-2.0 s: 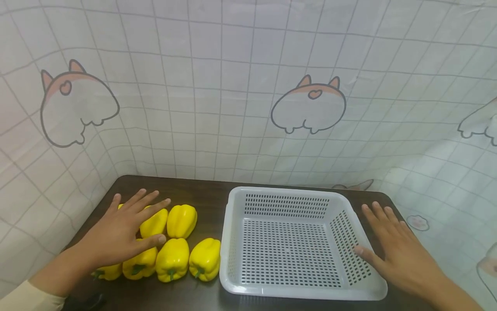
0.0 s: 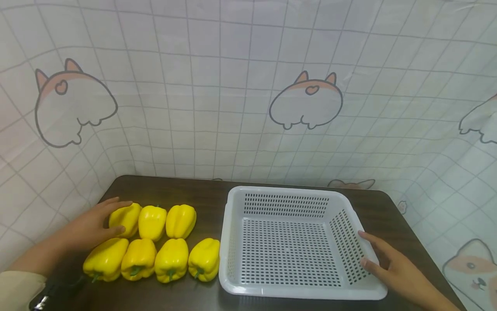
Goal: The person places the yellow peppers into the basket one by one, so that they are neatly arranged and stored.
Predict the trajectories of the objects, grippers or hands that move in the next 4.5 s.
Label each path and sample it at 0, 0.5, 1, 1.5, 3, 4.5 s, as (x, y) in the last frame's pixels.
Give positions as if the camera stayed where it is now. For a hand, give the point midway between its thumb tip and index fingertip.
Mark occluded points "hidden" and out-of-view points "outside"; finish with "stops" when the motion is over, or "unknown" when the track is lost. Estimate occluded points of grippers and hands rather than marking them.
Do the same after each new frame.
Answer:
yellow bell pepper: (125, 220) (125, 219) (125, 220) (125, 218) (126, 200) (168, 197)
left hand: (135, 215) (130, 214) (128, 216) (129, 216) (130, 196) (168, 194)

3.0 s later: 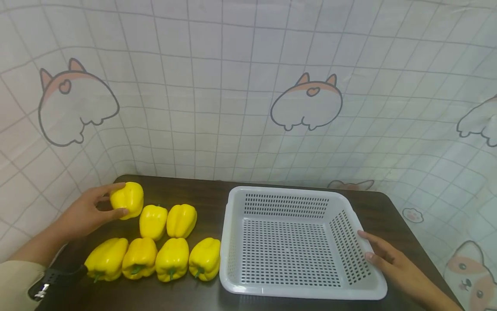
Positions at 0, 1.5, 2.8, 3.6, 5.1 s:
yellow bell pepper: (127, 200) (169, 197) (206, 203) (222, 206) (250, 209)
left hand: (132, 196) (169, 194) (203, 199) (219, 201) (246, 204)

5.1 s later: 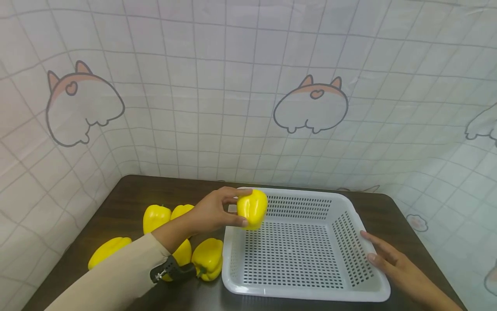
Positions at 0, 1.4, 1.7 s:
yellow bell pepper: (252, 209) (272, 212) (275, 213)
left hand: (249, 205) (270, 208) (272, 208)

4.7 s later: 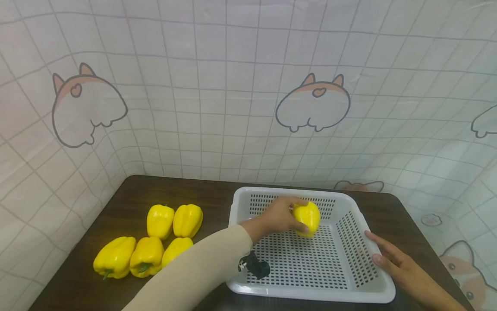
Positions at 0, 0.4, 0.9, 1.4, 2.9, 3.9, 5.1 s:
yellow bell pepper: (307, 219) (309, 223) (316, 226) (319, 224) (326, 230) (326, 230) (325, 235)
left hand: (305, 214) (309, 220) (315, 221) (317, 220) (325, 225) (323, 224) (317, 216)

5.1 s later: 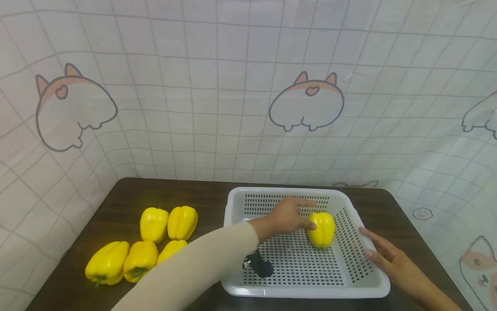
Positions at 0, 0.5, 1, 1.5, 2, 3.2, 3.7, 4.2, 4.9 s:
left hand: (312, 212) (303, 206) (289, 213) (275, 210) (254, 205) (205, 198) (181, 202) (164, 206) (158, 209)

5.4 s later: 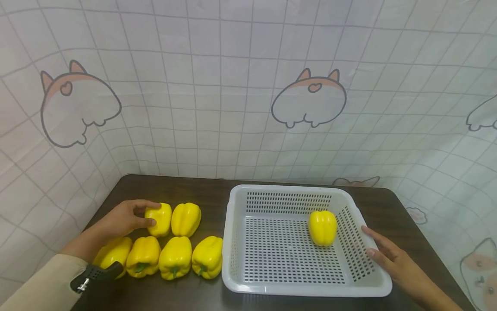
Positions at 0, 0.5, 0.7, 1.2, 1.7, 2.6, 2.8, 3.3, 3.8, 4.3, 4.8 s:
yellow bell pepper: (158, 219) (159, 217) (158, 217) (157, 208) (165, 202) (199, 206) (205, 208) (221, 214) (233, 215) (245, 216) (255, 217)
left hand: (164, 212) (164, 210) (164, 209) (160, 201) (166, 195) (197, 201) (203, 202) (219, 208) (232, 209) (243, 209) (253, 210)

